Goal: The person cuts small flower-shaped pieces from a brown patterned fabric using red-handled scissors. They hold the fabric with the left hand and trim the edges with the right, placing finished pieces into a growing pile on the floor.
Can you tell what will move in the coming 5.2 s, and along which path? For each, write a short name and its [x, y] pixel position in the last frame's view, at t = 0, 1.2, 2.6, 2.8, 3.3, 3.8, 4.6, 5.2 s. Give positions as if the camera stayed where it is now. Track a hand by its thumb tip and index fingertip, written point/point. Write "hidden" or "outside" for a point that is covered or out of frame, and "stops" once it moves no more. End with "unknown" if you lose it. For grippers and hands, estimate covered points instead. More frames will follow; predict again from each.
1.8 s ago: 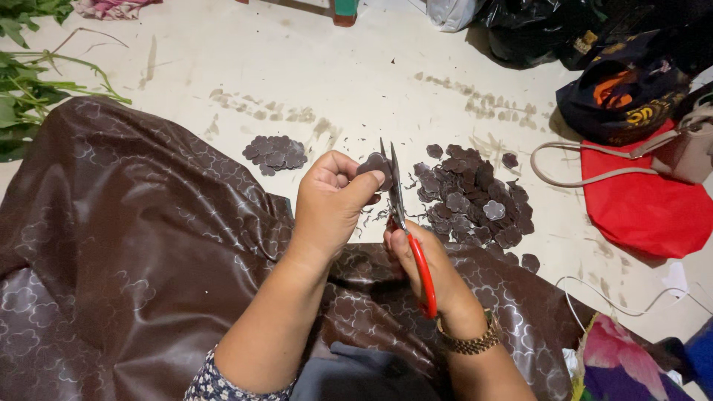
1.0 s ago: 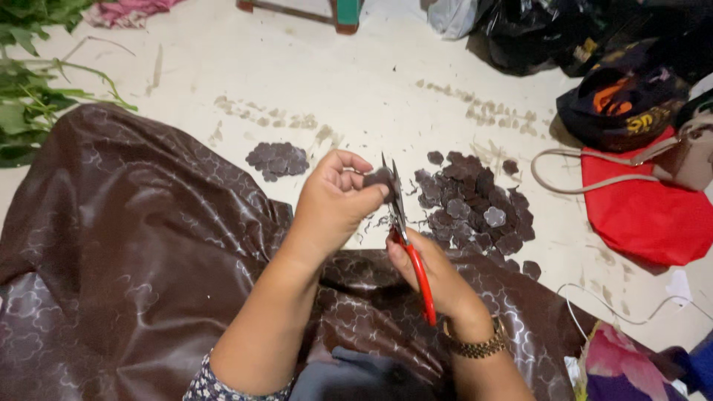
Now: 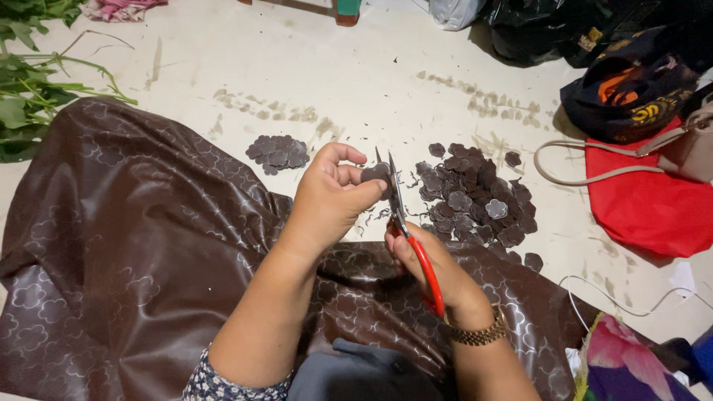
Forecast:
brown flower-shaped fabric piece: [377, 179] [382, 186] [382, 191] [384, 187] [391, 194] [385, 195] [388, 195] [400, 199]
left hand: [381, 184]/[366, 160] [383, 188]/[368, 169] [383, 194]/[371, 173] [387, 189]/[377, 170] [391, 195]/[384, 176] [384, 195]/[377, 172] [389, 196]/[379, 173] [397, 194]/[393, 195]
right hand: [395, 239]/[392, 252] [394, 246]/[388, 252] [406, 249]/[390, 254] [408, 245]/[393, 255] [408, 246]/[386, 247] [411, 249]/[394, 258] [407, 251]/[388, 255] [412, 239]/[391, 246]

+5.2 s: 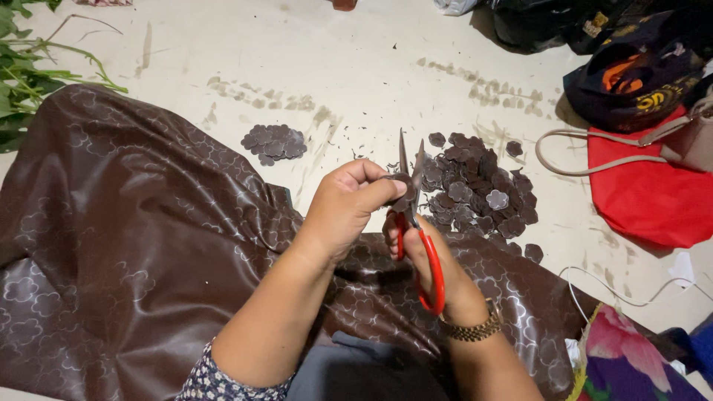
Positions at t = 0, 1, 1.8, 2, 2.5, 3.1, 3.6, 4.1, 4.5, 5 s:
brown flower-shaped fabric piece: [400, 190] [380, 171] [383, 168] [384, 168] [386, 165] [382, 166] [372, 163] [380, 168] [380, 168] [374, 167]
left hand: [397, 185]/[392, 186] [386, 176]/[391, 169] [387, 168]/[393, 177] [388, 166]/[392, 177] [389, 166]/[394, 174] [386, 165]/[391, 167] [379, 163]/[377, 163] [384, 173]/[384, 174] [384, 172]/[383, 175] [380, 172]/[377, 170]
right hand: [412, 232]/[390, 238] [392, 229]/[404, 223] [408, 226]/[388, 234] [409, 224]/[388, 236] [407, 222]/[390, 235] [408, 222]/[392, 240] [401, 227]/[392, 239] stops

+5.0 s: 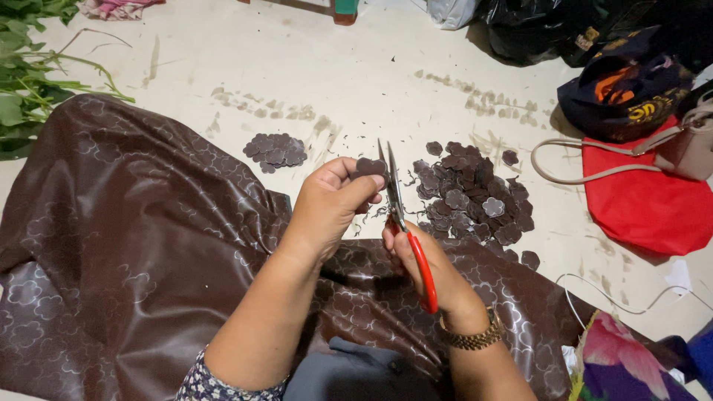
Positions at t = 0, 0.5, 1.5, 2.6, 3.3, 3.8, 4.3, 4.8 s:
red-handled scissors: [400, 218] [397, 225] [397, 232] [397, 233] [399, 232] [401, 230] [401, 230] [409, 227]
brown flower-shaped fabric piece: [372, 174] [370, 183] [366, 188] [369, 188] [373, 188] [378, 191] [382, 193] [395, 196]
left hand: [377, 179]/[375, 177] [377, 193]/[365, 176] [375, 196]/[356, 177] [375, 198]/[358, 176] [378, 200]/[367, 178] [382, 198]/[372, 183] [386, 199]/[382, 192] [394, 199]/[393, 201]
right hand: [398, 235]/[388, 250] [393, 248]/[386, 253] [400, 249]/[390, 264] [397, 253]/[387, 261] [401, 256]/[386, 260] [409, 257]/[386, 258] [412, 259]/[384, 259] [418, 253]/[384, 251]

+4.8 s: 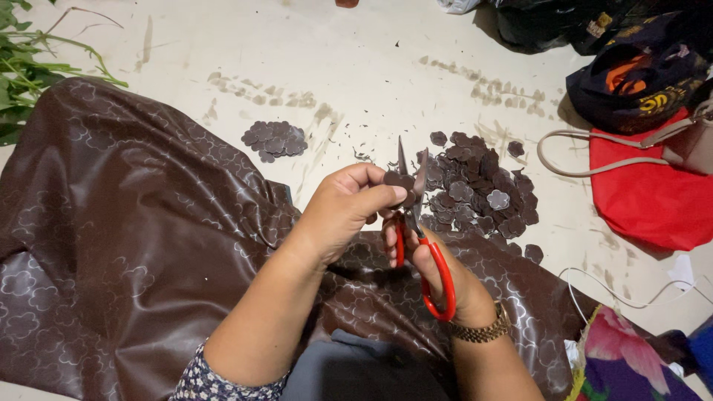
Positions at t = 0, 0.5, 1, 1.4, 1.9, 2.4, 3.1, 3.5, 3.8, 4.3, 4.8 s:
red-handled scissors: [413, 221] [417, 213] [415, 212] [411, 212] [410, 212] [408, 213] [403, 214] [400, 214] [404, 211] [406, 211] [410, 205]
brown flower-shaped fabric piece: [399, 188] [404, 186] [398, 184] [393, 184] [389, 181] [386, 177] [374, 171] [371, 168] [376, 166] [379, 168] [382, 154]
left hand: [398, 192]/[397, 194] [402, 190]/[396, 198] [397, 186]/[390, 193] [393, 185]/[385, 191] [386, 180]/[380, 187] [383, 176]/[379, 181] [373, 169]/[375, 173] [371, 164]/[372, 171] [382, 169]/[388, 172] [385, 172]/[387, 176] [385, 161]/[387, 158]
right hand: [422, 248]/[386, 244] [421, 234]/[392, 236] [417, 229]/[395, 244] [414, 229]/[398, 244] [410, 228]/[398, 245] [407, 226]/[398, 246] [398, 229]/[393, 247] [393, 230]/[395, 250] [400, 225]/[394, 247] [405, 224]/[395, 244] [408, 219]/[400, 241]

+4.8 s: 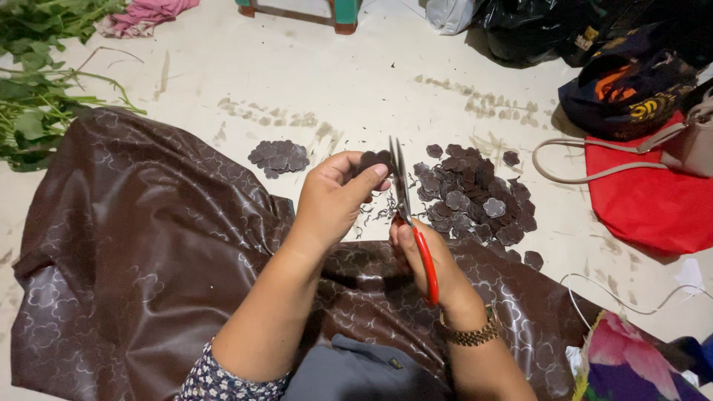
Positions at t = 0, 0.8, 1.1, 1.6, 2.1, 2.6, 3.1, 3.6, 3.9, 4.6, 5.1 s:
brown flower-shaped fabric piece: [377, 166] [381, 173] [379, 173] [376, 174] [377, 177] [378, 177] [377, 177] [380, 180] [384, 186] [392, 189] [393, 195]
left hand: [379, 172]/[381, 169] [385, 182]/[379, 165] [386, 181]/[377, 167] [380, 181]/[374, 171] [382, 186]/[376, 171] [384, 186]/[376, 171] [381, 187]/[374, 168] [384, 191]/[377, 173] [385, 190]/[381, 188] [391, 193]/[390, 193] [395, 197]/[390, 202]
right hand: [404, 227]/[398, 249] [402, 236]/[399, 251] [403, 234]/[398, 252] [403, 234]/[397, 254] [399, 244]/[390, 255] [397, 244]/[394, 256] [399, 239]/[396, 256] [400, 242]/[394, 254] [402, 246]/[388, 252] [408, 243]/[387, 246] [408, 234]/[394, 250]

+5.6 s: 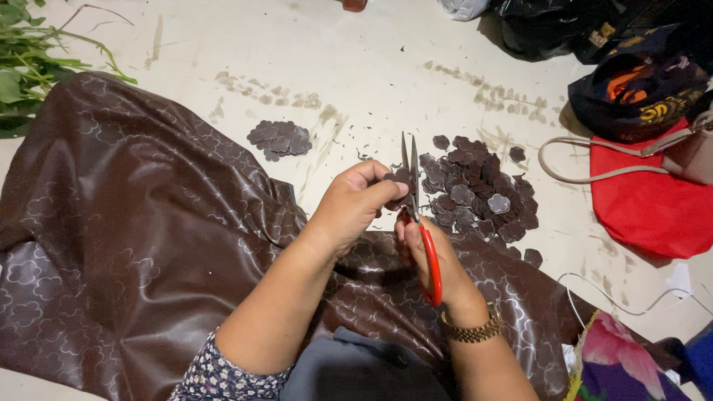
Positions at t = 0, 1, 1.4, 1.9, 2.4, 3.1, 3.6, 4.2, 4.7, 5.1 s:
red-handled scissors: [414, 212] [444, 201] [407, 216] [407, 215] [407, 212] [404, 213] [406, 212] [402, 217] [426, 208] [458, 203]
brown flower-shaped fabric piece: [398, 184] [401, 190] [389, 181] [388, 177] [386, 175] [379, 171] [382, 167] [376, 172] [383, 175] [404, 212]
left hand: [399, 187]/[397, 189] [399, 186]/[401, 189] [386, 177]/[386, 182] [387, 173]/[385, 182] [384, 171]/[385, 179] [379, 167]/[384, 173] [386, 170]/[393, 171] [381, 176]/[388, 176] [388, 183]/[393, 180] [407, 218]/[403, 216]
right hand: [412, 224]/[401, 243] [429, 211]/[413, 221] [402, 238]/[386, 240] [407, 230]/[392, 243] [407, 228]/[393, 245] [403, 228]/[393, 250] [404, 226]/[392, 246] [401, 231]/[393, 250] [421, 222]/[398, 229] [434, 214]/[421, 218]

